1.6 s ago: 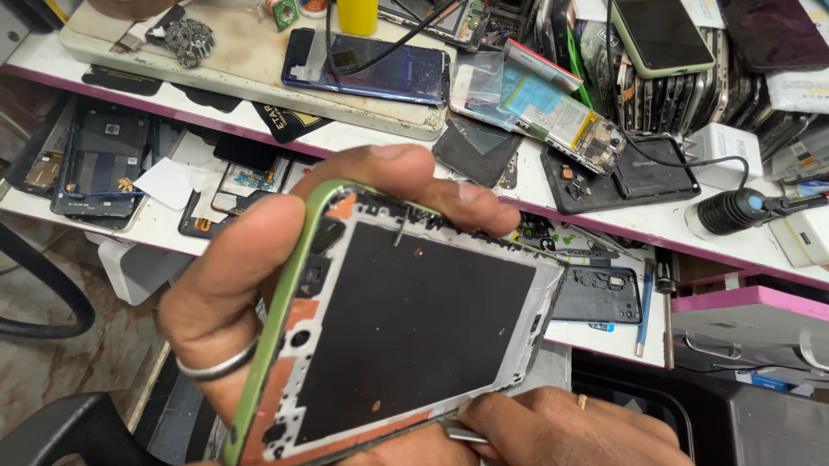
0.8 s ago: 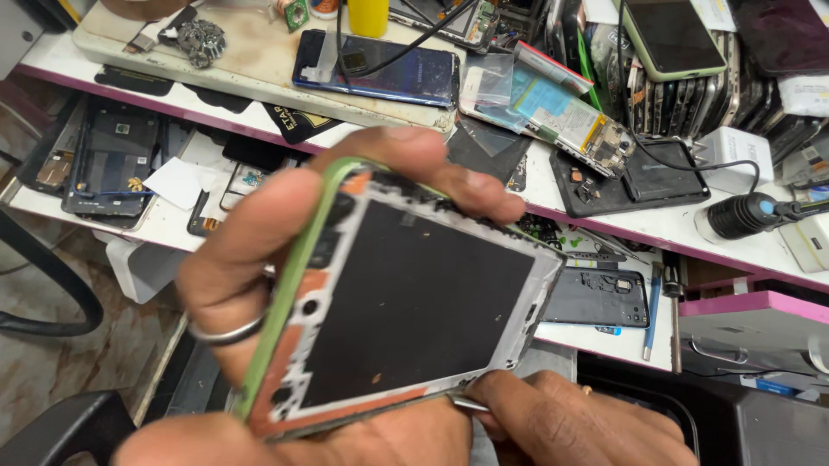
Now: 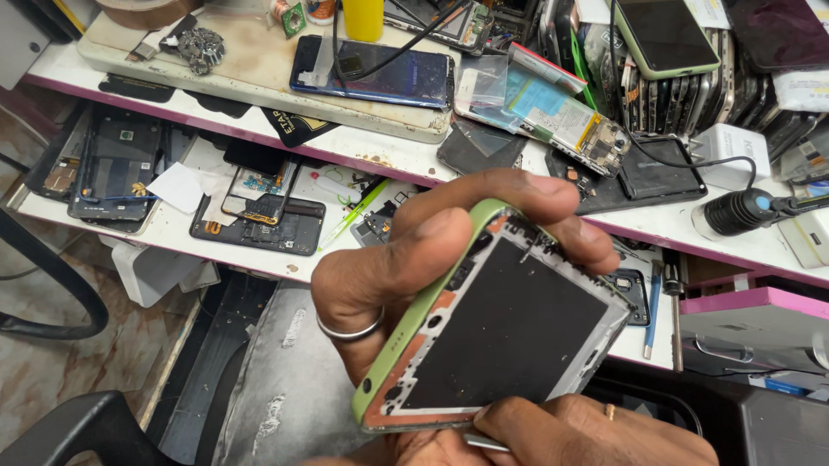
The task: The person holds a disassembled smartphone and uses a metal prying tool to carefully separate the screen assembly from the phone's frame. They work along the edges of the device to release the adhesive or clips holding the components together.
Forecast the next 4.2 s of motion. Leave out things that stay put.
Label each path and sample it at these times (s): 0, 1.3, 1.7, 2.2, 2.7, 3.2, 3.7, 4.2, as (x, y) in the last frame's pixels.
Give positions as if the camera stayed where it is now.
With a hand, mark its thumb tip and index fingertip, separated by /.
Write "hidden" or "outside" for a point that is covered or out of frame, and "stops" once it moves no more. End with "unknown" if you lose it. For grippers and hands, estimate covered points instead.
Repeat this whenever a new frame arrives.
green smartphone frame: (499, 330) (323, 291) (353, 341) (401, 285) (499, 211) (592, 208) (608, 249) (635, 224)
flat metal prying blade: (484, 441) (600, 278) (611, 289) hidden hidden hidden hidden hidden
left hand: (450, 332)/(453, 246) (140, 152)/(268, 138) (177, 122)/(321, 127) (140, 178)/(347, 118) (382, 147)/(521, 129) (457, 144)/(609, 113) (471, 187)/(644, 155) (420, 182)/(584, 111)
right hand: outside/(480, 426) (588, 283)/(592, 257) (613, 307)/(631, 249) (544, 355)/(542, 384) (560, 333)/(498, 301) (549, 342)/(518, 346) unknown

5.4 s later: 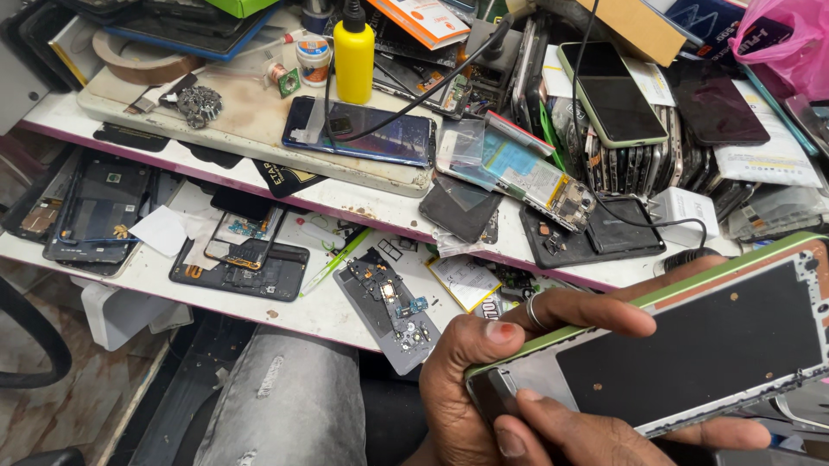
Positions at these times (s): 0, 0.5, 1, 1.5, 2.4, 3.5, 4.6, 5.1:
green smartphone frame: (661, 356) (650, 353) (654, 348) (647, 344) (657, 359) (629, 352) (645, 362) (610, 344)
flat metal prying blade: (495, 395) (497, 395) (498, 395) (497, 389) (543, 371) (501, 396) (509, 377) (494, 423)
left hand: (502, 326)/(621, 323) (500, 325)/(625, 321) (501, 323)/(622, 319) (511, 323)/(628, 307) (506, 261)/(662, 327) (548, 332)/(605, 288) (552, 338)/(614, 296) (516, 309)/(626, 289)
right hand: (515, 413)/(541, 397) (525, 411)/(542, 398) (534, 404)/(550, 401) (542, 431)/(537, 389) (547, 406)/(553, 355) (534, 424)/(525, 386) (543, 416)/(539, 380) (517, 414)/(513, 382)

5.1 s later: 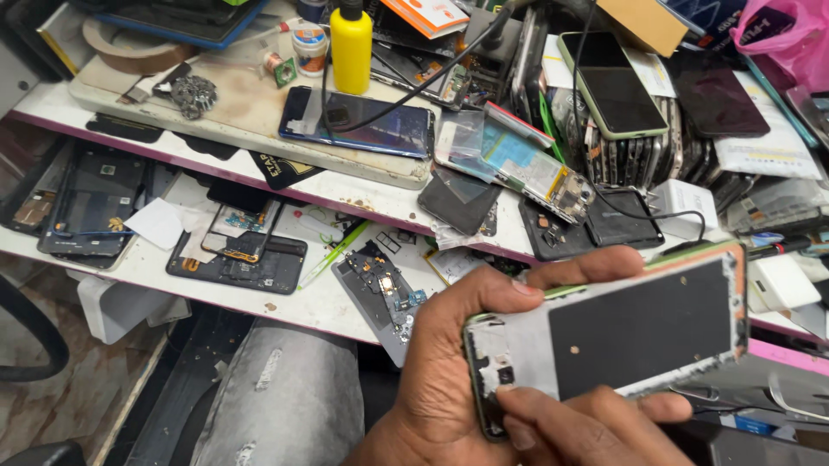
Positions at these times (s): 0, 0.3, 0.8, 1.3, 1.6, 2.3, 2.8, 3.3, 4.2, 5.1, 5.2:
green smartphone frame: (615, 334) (611, 329) (597, 317) (578, 313) (581, 333) (591, 339) (602, 363) (571, 326) (534, 307) (529, 302) (529, 302)
flat metal prying blade: (494, 412) (492, 413) (473, 391) (467, 404) hidden hidden hidden (704, 375) (587, 433) (588, 445) (588, 445)
left hand: (518, 298)/(632, 277) (513, 290)/(622, 267) (499, 266)/(604, 247) (488, 265)/(592, 244) (506, 274)/(597, 262) (526, 282)/(624, 269) (541, 296)/(637, 296) (489, 245)/(600, 237) (458, 241)/(555, 226) (450, 238)/(542, 221) (450, 237)/(543, 220)
right hand: (517, 402)/(513, 371) (517, 409)/(509, 373) (508, 414)/(503, 385) (487, 416)/(483, 379) (505, 427)/(484, 389) (525, 440)/(491, 403) outside/(513, 429) (710, 405)/(687, 357) (599, 418)/(598, 410) (579, 445)/(592, 423) (577, 447)/(591, 425)

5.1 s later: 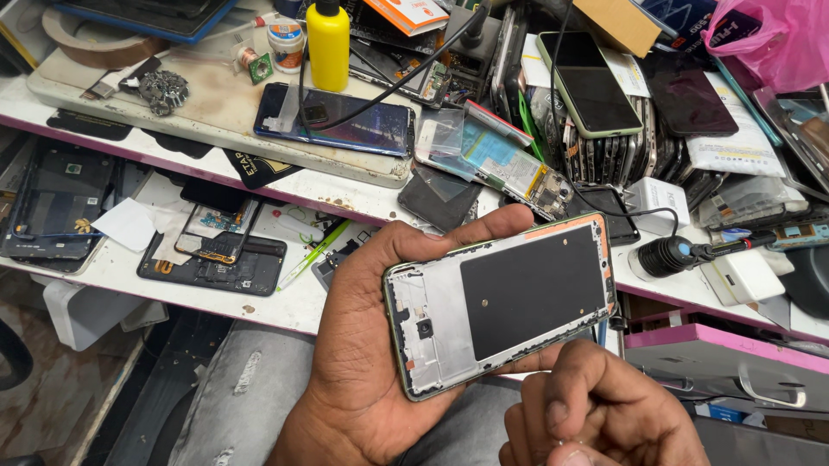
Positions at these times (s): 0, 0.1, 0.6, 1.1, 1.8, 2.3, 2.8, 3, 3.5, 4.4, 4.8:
green smartphone frame: (508, 302) (507, 301) (503, 303) (523, 283) (515, 283) (512, 283) (509, 283) (510, 283) (502, 275) (542, 285) (523, 292)
flat metal prying blade: (567, 443) (567, 443) (568, 446) (552, 343) (535, 415) (530, 415) (525, 413) (526, 413) (536, 408) (670, 376) (584, 362)
left hand: (429, 238)/(520, 221) (429, 238)/(521, 220) (427, 239)/(520, 225) (531, 342)/(536, 319) (534, 361)/(529, 332) (537, 358)/(527, 332) (539, 351)/(526, 330) (540, 351)/(525, 330) (529, 344)/(520, 320) (384, 234)/(515, 239) (381, 264)/(508, 256)
right hand: (558, 443)/(571, 421) (556, 445)/(571, 423) (548, 444)/(565, 418) (596, 416)/(575, 346) (577, 420)/(569, 342) (568, 421)/(565, 337) (561, 419)/(563, 335) (563, 419)/(566, 335) (567, 403)/(577, 329) (662, 353)/(675, 337) (597, 367)/(604, 360)

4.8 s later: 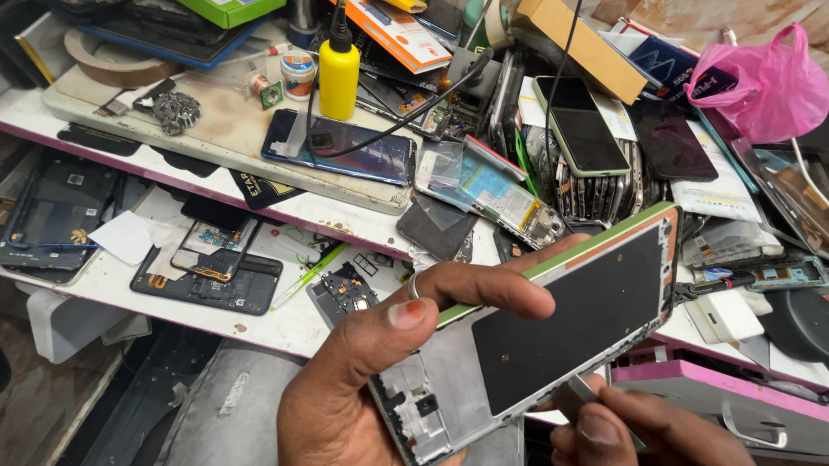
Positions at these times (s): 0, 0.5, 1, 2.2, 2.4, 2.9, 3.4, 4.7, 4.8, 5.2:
green smartphone frame: (541, 334) (529, 324) (528, 328) (509, 316) (515, 317) (508, 320) (496, 307) (497, 321) (491, 316) (489, 316)
flat metal prying blade: (580, 399) (525, 423) (541, 390) (568, 375) (558, 364) (548, 375) hidden hidden (513, 415) (556, 408)
left hand: (408, 300)/(525, 298) (404, 317)/(517, 297) (402, 299)/(504, 283) (398, 286)/(493, 262) (407, 287)/(496, 262) (396, 284)/(491, 264) (394, 281)/(491, 254) (393, 288)/(491, 270) (388, 286)/(486, 266) (409, 316)/(487, 270)
right hand: (593, 404)/(599, 396) (554, 424)/(564, 415) (570, 399)/(574, 385) (592, 377)/(602, 373) (580, 377)/(591, 364) (576, 383)/(583, 369) (539, 420)/(540, 400) (507, 435)/(516, 418) (535, 421)/(543, 395) (575, 394)/(533, 404)

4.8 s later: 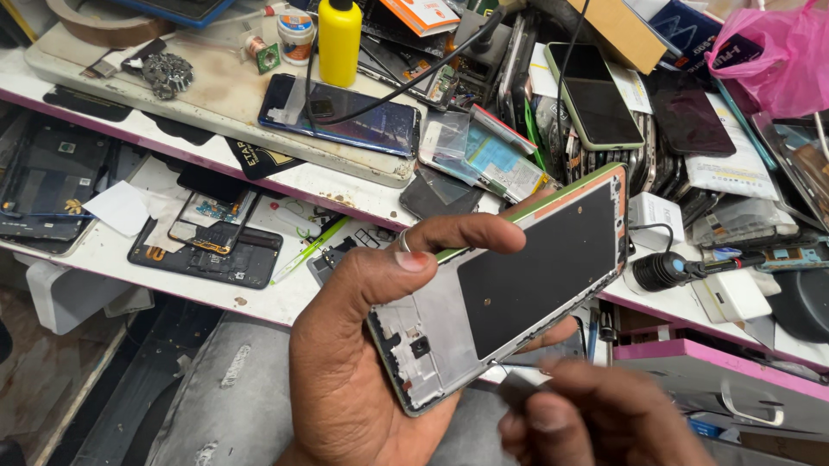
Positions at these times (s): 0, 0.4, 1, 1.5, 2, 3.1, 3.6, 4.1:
green smartphone frame: (510, 285) (511, 284) (545, 290) (519, 279) (527, 292) (540, 314) (557, 323) (546, 319)
flat metal prying blade: (521, 388) (567, 382) (555, 393) (645, 419) (598, 349) (619, 319) (644, 327) (637, 327)
left hand: (402, 251)/(505, 234) (427, 281)/(508, 236) (488, 335)/(568, 292) (456, 309)/(543, 270) (454, 304)/(559, 274) (462, 299)/(552, 300) (479, 313)/(570, 316) (453, 287)/(551, 296)
right hand: (544, 395)/(552, 370) (588, 369)/(544, 378) (527, 395)/(526, 411) (575, 376)/(593, 371) (610, 353)/(622, 332) (628, 330)/(637, 311) (629, 325)/(648, 312) (645, 328)/(644, 315)

